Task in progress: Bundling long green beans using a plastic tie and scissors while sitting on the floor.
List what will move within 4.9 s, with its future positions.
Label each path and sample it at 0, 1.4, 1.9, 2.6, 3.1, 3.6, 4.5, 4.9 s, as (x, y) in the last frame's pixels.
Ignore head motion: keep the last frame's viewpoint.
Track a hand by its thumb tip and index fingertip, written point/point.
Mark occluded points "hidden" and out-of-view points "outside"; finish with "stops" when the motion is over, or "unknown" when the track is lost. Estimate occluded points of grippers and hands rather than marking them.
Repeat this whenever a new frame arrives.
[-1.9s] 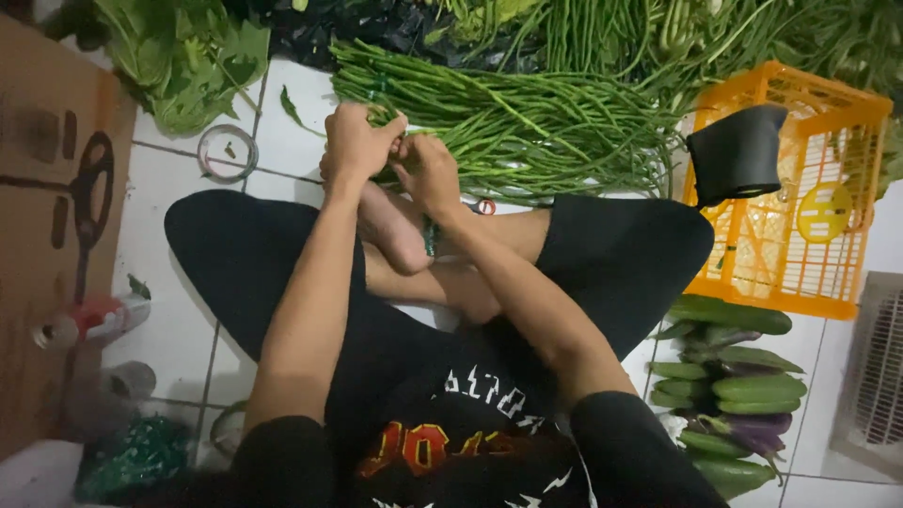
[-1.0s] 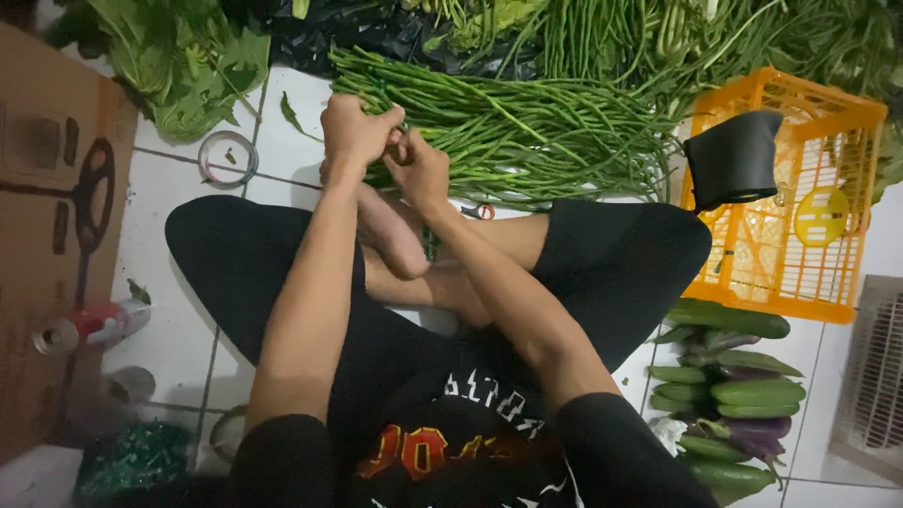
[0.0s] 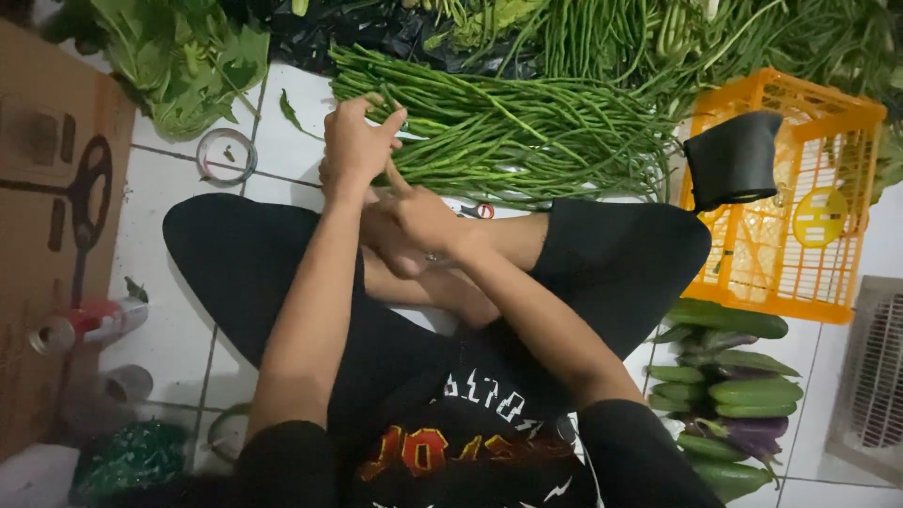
bunch of long green beans: (508, 152) (506, 171) (514, 171) (515, 173) (518, 173) (512, 161) stops
green printed tape strip: hidden (405, 143) (397, 144) (390, 147) (393, 136) (429, 122) (453, 195) (443, 213)
left hand: (399, 116)/(392, 119) (400, 170)/(411, 160) (393, 171)/(408, 161) (392, 173)/(402, 164) (389, 168)/(388, 155) (366, 140)/(336, 115) (439, 224)/(435, 211) (436, 235)/(433, 229)
right hand: (395, 218)/(375, 213) (415, 149)/(401, 136) (402, 153)/(387, 137) (399, 145)/(390, 140) (397, 125)/(394, 128) (437, 139)/(434, 127) (462, 198)/(459, 186) (449, 200)/(446, 197)

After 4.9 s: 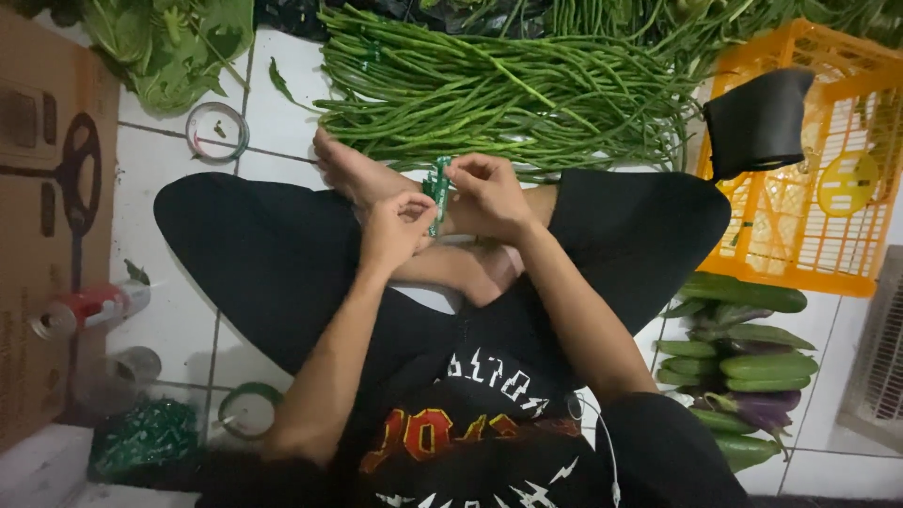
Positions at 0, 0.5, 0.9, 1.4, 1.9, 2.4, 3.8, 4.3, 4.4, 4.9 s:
bunch of long green beans: hidden hidden hidden hidden (518, 91) (513, 95) (512, 117) stops
left hand: (434, 213)/(431, 206) (433, 217)/(436, 209) (431, 213)/(435, 207) (430, 219)/(432, 210) (435, 232)/(440, 224) (435, 227)/(437, 215) (389, 112)/(384, 98) (381, 100)/(380, 127) (371, 98)/(375, 128) (379, 111)/(368, 108)
right hand: (446, 176)/(443, 173) (440, 186)/(439, 177) (435, 183)/(437, 175) (434, 185)/(437, 173) (398, 81)/(396, 73) (393, 80)/(392, 70) (406, 120)/(403, 90) (399, 121)/(398, 93) (390, 128)/(394, 90) (402, 112)/(394, 88)

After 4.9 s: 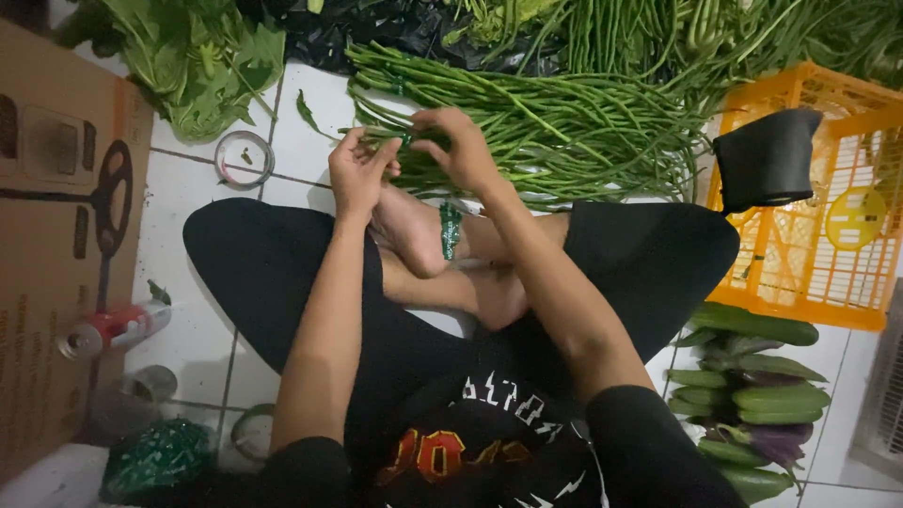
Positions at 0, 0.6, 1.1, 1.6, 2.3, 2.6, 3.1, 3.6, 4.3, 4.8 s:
green printed tape strip: (405, 140) (422, 117) (413, 132) (410, 144) (404, 137) (399, 135) (401, 135) (400, 134) (406, 138) (408, 142)
left hand: (395, 140)/(384, 137) (420, 155)/(419, 138) (405, 132)/(400, 141) (401, 129)/(391, 163) (382, 124)/(387, 138) (377, 129)/(372, 118) (378, 129)/(373, 119) (387, 126)/(375, 120) (386, 128)/(380, 127) (392, 128)/(380, 132)
right hand: (416, 141)/(410, 120) (422, 125)/(426, 106) (421, 141)/(419, 128) (418, 130)/(426, 148) (418, 151)/(415, 128) (411, 149)/(406, 124) (412, 138)/(410, 136) (412, 138)/(410, 135) (421, 144)/(422, 115) (420, 153)/(423, 133)

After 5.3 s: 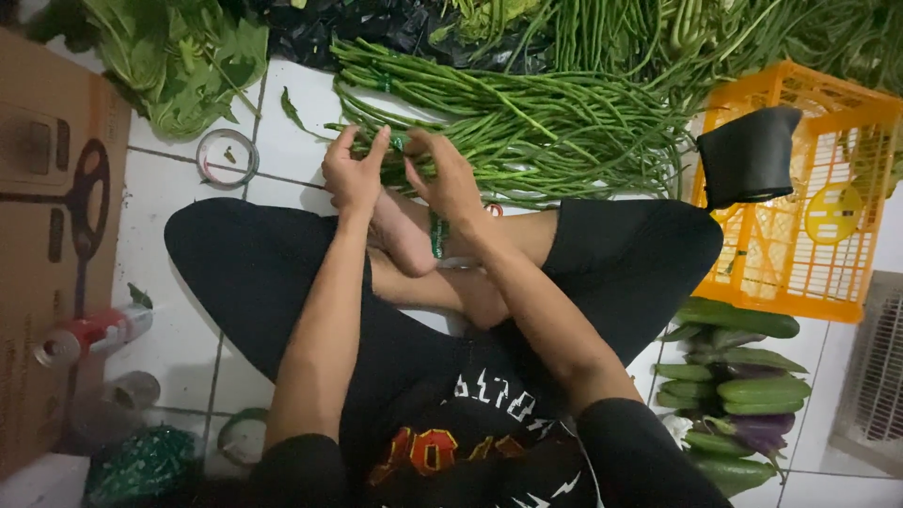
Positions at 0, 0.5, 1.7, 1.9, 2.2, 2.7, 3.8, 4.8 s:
green printed tape strip: (398, 141) (396, 151) (405, 146) (401, 144) (405, 144) hidden (440, 199) (434, 228)
left hand: (382, 129)/(364, 127) (383, 133)/(363, 131) (400, 113)/(379, 149) (395, 114)/(391, 137) (396, 127)/(391, 135) (422, 87)/(417, 96) (435, 228)/(421, 198) (435, 263)/(436, 261)
right hand: (407, 157)/(409, 133) (403, 167)/(404, 151) (405, 165)/(417, 160) (403, 166)/(412, 162) (393, 168)/(408, 164) (394, 183)/(404, 173) (457, 172)/(469, 154) (437, 205)/(442, 190)

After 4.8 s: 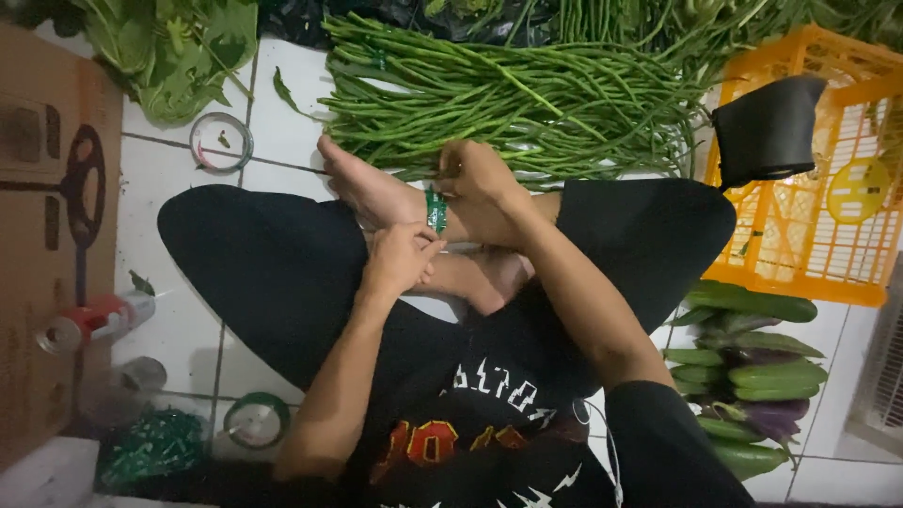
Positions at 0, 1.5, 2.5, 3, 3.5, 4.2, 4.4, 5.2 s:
bunch of long green beans: (508, 85) (524, 92) (524, 111) stops
left hand: (438, 247)/(439, 245) (432, 210)/(438, 199) (411, 116)/(389, 92) (400, 117)/(402, 103) (397, 119)/(395, 126) (394, 120)/(387, 106) (390, 117)/(369, 86) (394, 107)/(385, 114)
right hand: (439, 187)/(444, 170) (415, 86)/(413, 59) (414, 115)/(414, 98) (420, 119)/(418, 100) (419, 121)/(416, 109) (420, 114)/(417, 87) (426, 95)/(420, 70) (426, 91)/(435, 117)

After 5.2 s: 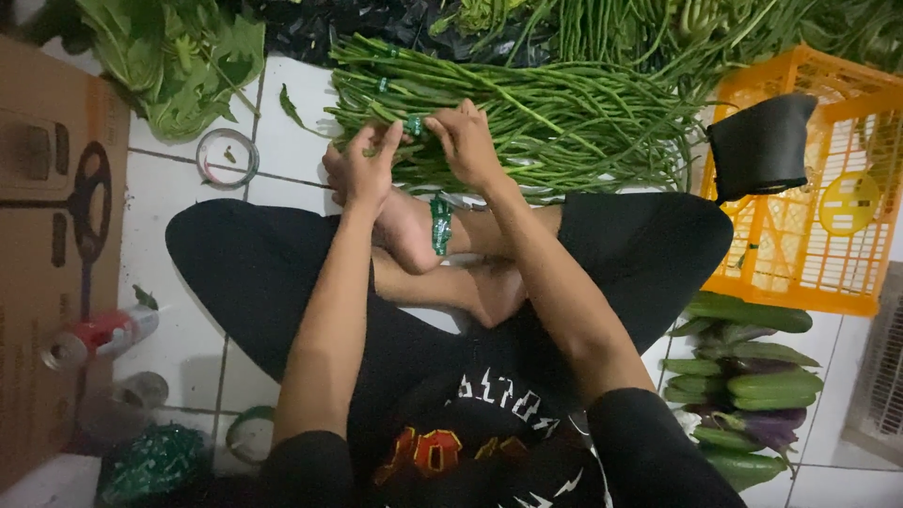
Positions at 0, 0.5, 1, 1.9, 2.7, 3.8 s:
left hand: (398, 126)/(389, 133) (389, 122)/(397, 137) (393, 119)/(388, 125) (388, 128)/(399, 143) (407, 133)/(408, 127) (408, 147)/(419, 139)
right hand: (429, 111)/(437, 135) (428, 115)/(417, 111) (422, 132)/(427, 131) (422, 131)/(423, 133) (420, 146)/(427, 146) (434, 154)/(435, 133)

